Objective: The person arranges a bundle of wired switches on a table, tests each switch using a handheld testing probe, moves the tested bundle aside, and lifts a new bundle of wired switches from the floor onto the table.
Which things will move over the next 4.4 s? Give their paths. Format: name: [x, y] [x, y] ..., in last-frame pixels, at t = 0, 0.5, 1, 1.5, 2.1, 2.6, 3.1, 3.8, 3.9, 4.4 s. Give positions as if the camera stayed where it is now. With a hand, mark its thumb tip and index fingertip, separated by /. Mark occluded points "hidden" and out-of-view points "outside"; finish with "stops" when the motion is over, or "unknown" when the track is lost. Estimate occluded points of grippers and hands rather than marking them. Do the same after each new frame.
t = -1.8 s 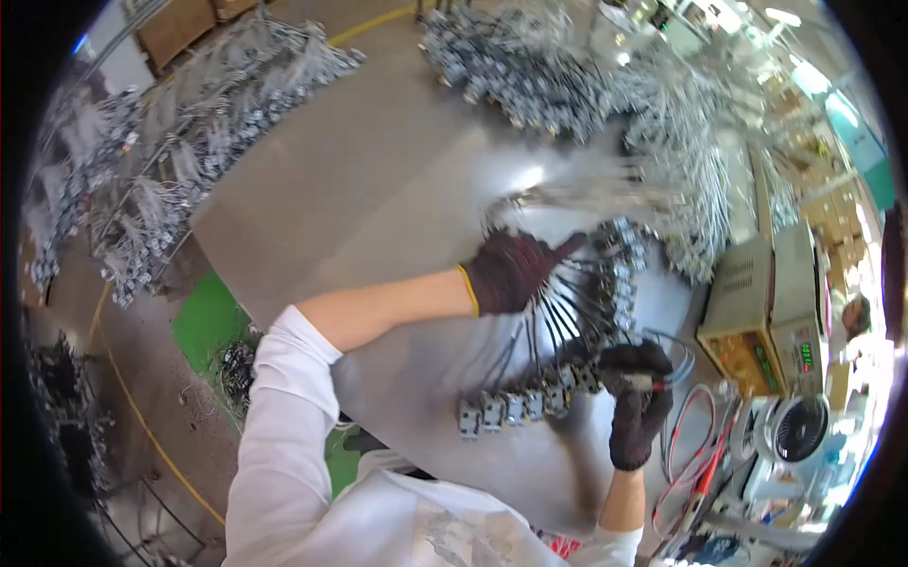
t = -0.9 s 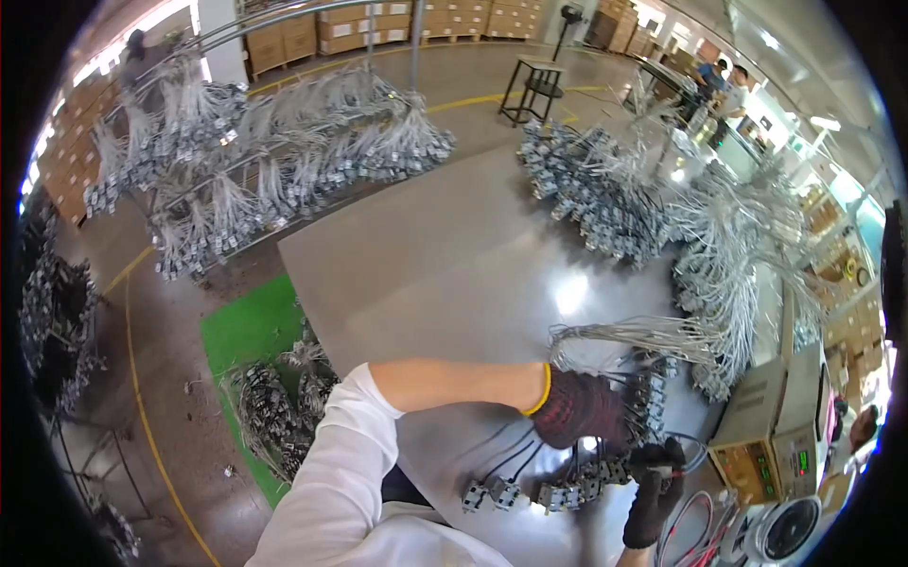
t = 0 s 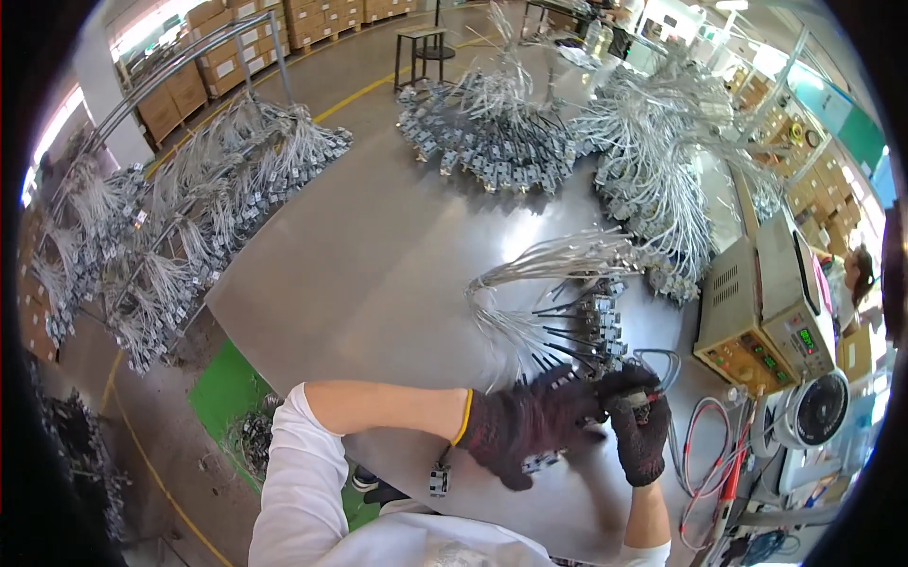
bundle of wired switches: [565, 333] [586, 298] [583, 305] [573, 304] [567, 308] stops
black handheld testing probe: [629, 401] [633, 343] [637, 342] [613, 342] [612, 347] [616, 373] [613, 386] stops
left hand: [516, 475]/[601, 430] [563, 409]/[604, 344] [566, 403]/[594, 337] [559, 404]/[585, 334] [559, 404]/[586, 338] [558, 404]/[584, 341] [559, 408]/[581, 344] [559, 408]/[589, 343] stops
right hand: [611, 399]/[622, 371] [624, 350]/[629, 327] [624, 344]/[624, 329] [602, 344]/[600, 335] [602, 349]/[604, 331] [606, 371]/[614, 352] [620, 381]/[611, 368] [615, 375]/[615, 358] stops

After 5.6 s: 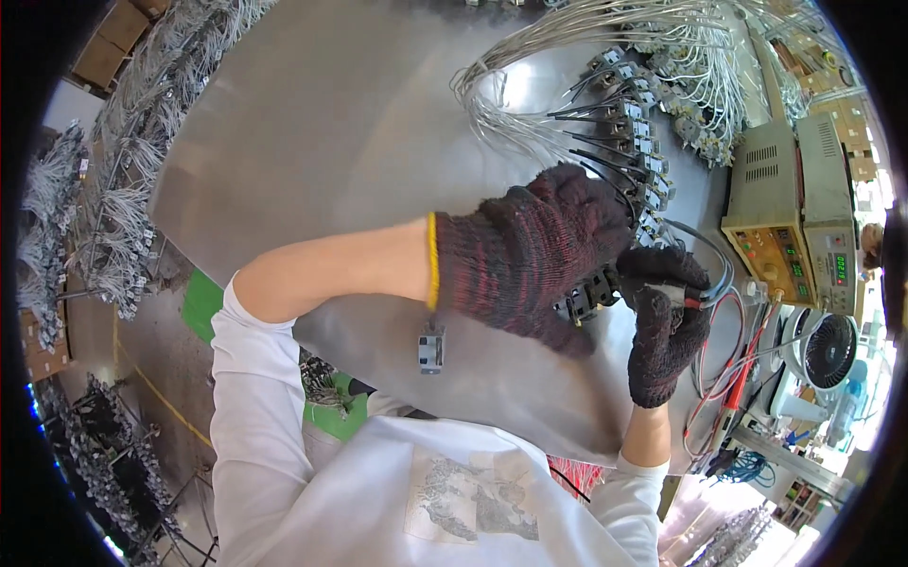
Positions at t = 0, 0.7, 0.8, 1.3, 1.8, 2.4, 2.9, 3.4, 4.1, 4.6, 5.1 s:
bundle of wired switches: [590, 149] [612, 156] [613, 152] [603, 145] [595, 144] [598, 151] [592, 152] [592, 159] [593, 146] [598, 206] [518, 304]
black handheld testing probe: [660, 293] [654, 289] [655, 286] [667, 277] [662, 282] [659, 316] [660, 354] [657, 351] [664, 349] [722, 315] hidden
left hand: [559, 337]/[627, 231] [571, 363]/[615, 276] [580, 358]/[627, 265] [570, 328]/[632, 238] [578, 319]/[622, 237] [583, 323]/[634, 238] [578, 327]/[629, 244] [578, 323]/[630, 245] [582, 327]/[633, 238] [532, 234]/[570, 131] [471, 168]/[525, 168]
right hand: [647, 291]/[658, 250] [661, 287]/[668, 256] [666, 284]/[674, 254] [685, 272]/[681, 241] [664, 279]/[670, 243] [664, 315]/[661, 278] [651, 353]/[650, 311] [636, 364]/[648, 323] [645, 352]/[657, 313] [715, 336]/[725, 332] [621, 346]/[667, 272]

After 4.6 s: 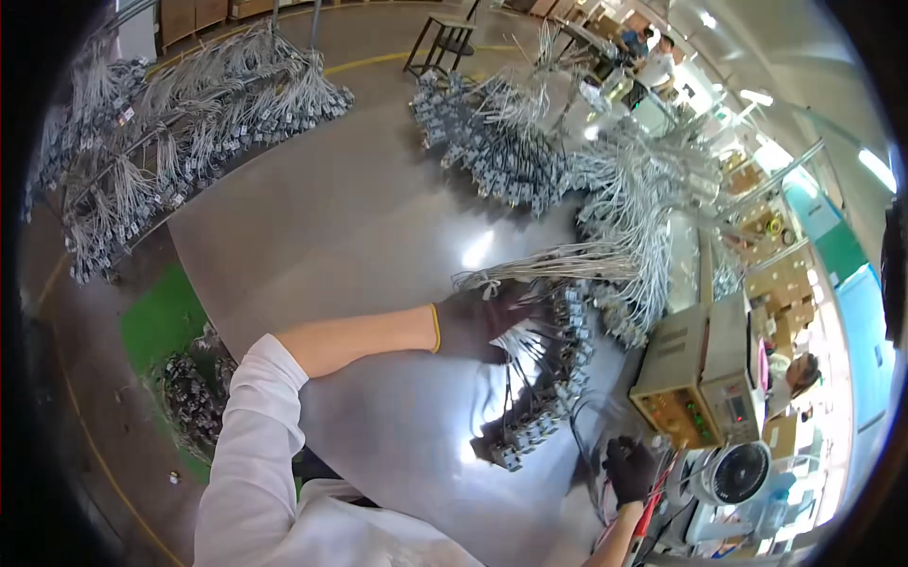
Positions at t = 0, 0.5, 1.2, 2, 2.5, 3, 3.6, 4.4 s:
bundle of wired switches: [542, 354] [515, 389] [480, 306] [517, 154] [525, 158] [533, 137] [531, 142] [515, 136]
left hand: [501, 365]/[536, 312] [483, 320]/[514, 327] [446, 307]/[454, 278] [505, 264]/[503, 258] [540, 272]/[533, 269] [544, 301]/[537, 288] [606, 296]/[596, 293] [480, 264]/[478, 250]
right hand: [611, 445]/[620, 445] [550, 418]/[576, 385] [526, 184]/[524, 184] [488, 258]/[492, 241] [567, 267]/[570, 252] [538, 267]/[525, 264] [508, 182]/[510, 163] [506, 192]/[512, 165]

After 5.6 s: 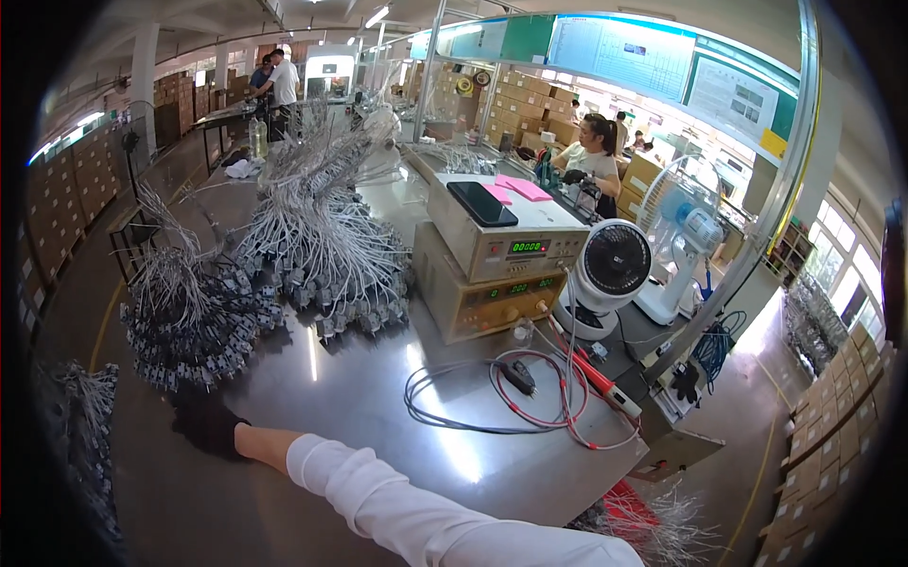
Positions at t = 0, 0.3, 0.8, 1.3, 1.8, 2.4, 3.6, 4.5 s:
right hand: [182, 423]/[177, 410] [196, 451]/[189, 443] [181, 505]/[183, 498] [190, 541]/[179, 533] outside outside outside unknown

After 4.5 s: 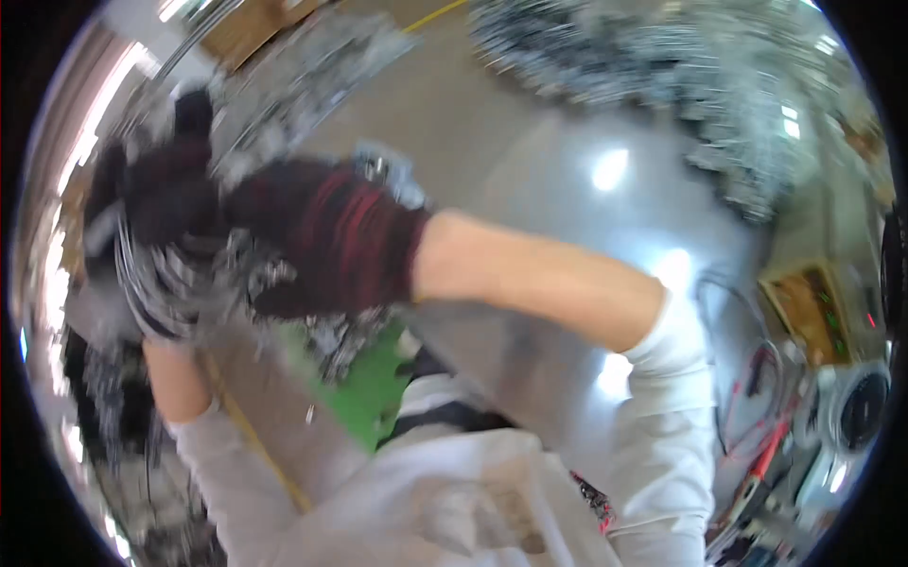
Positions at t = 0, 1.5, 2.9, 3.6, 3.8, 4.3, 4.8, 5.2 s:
bundle of wired switches: [248, 262] [678, 164] [682, 188] [674, 159] [635, 179] [634, 182] [595, 164] [609, 172]
left hand: [102, 194]/[161, 145] [582, 171]/[581, 181] [563, 143]/[572, 119] [636, 177]/[639, 148] [622, 202]/[621, 195] [584, 187]/[598, 190] [549, 163]/[558, 147] [543, 162]/[562, 160]
right hand: [274, 303]/[225, 220] [671, 37]/[640, 63] [621, 187]/[615, 169] [656, 215]/[664, 135] [700, 155]/[704, 81] [459, 124]/[476, 154] [645, 196]/[641, 157] [681, 257]/[703, 196]

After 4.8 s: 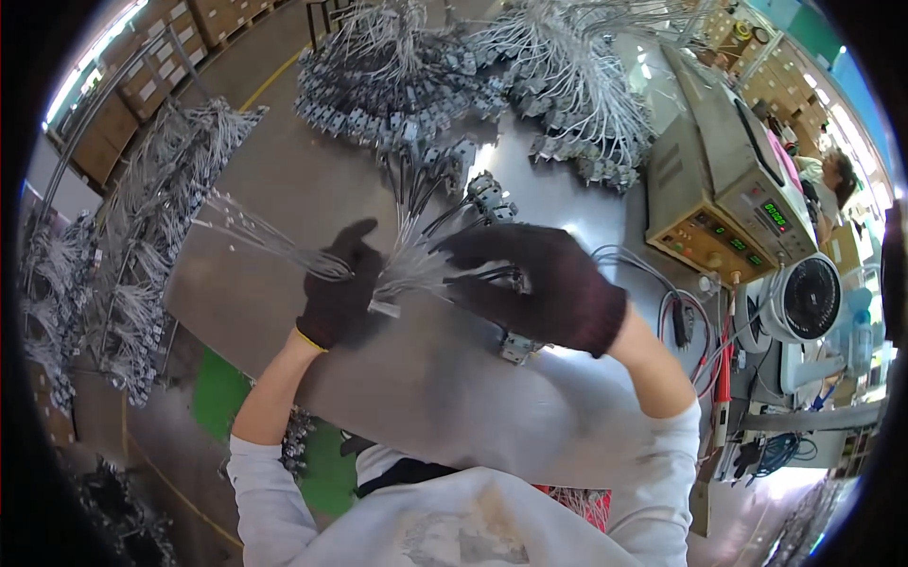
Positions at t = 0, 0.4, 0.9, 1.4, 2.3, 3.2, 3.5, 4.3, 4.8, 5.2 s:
bundle of wired switches: [423, 248] [443, 242] [445, 237] [422, 244] [486, 218] [490, 227] [466, 232] [457, 240] [420, 261] [406, 259]
left hand: [380, 258]/[385, 235] [375, 256]/[394, 245] [397, 200]/[405, 198] [392, 190]/[389, 197] [418, 176]/[432, 172] [429, 174]/[450, 170] [424, 171]/[444, 167] [413, 176]/[429, 174] [403, 186]/[415, 182] [395, 189]/[404, 183]
right hand: [474, 291]/[457, 252] [540, 308]/[546, 239] [473, 311]/[472, 280] [373, 377]/[364, 359] [565, 188]/[601, 136] [588, 269]/[579, 243] [627, 214]/[615, 204] [552, 171]/[565, 128] [534, 210]/[539, 198] [526, 212]/[526, 184]

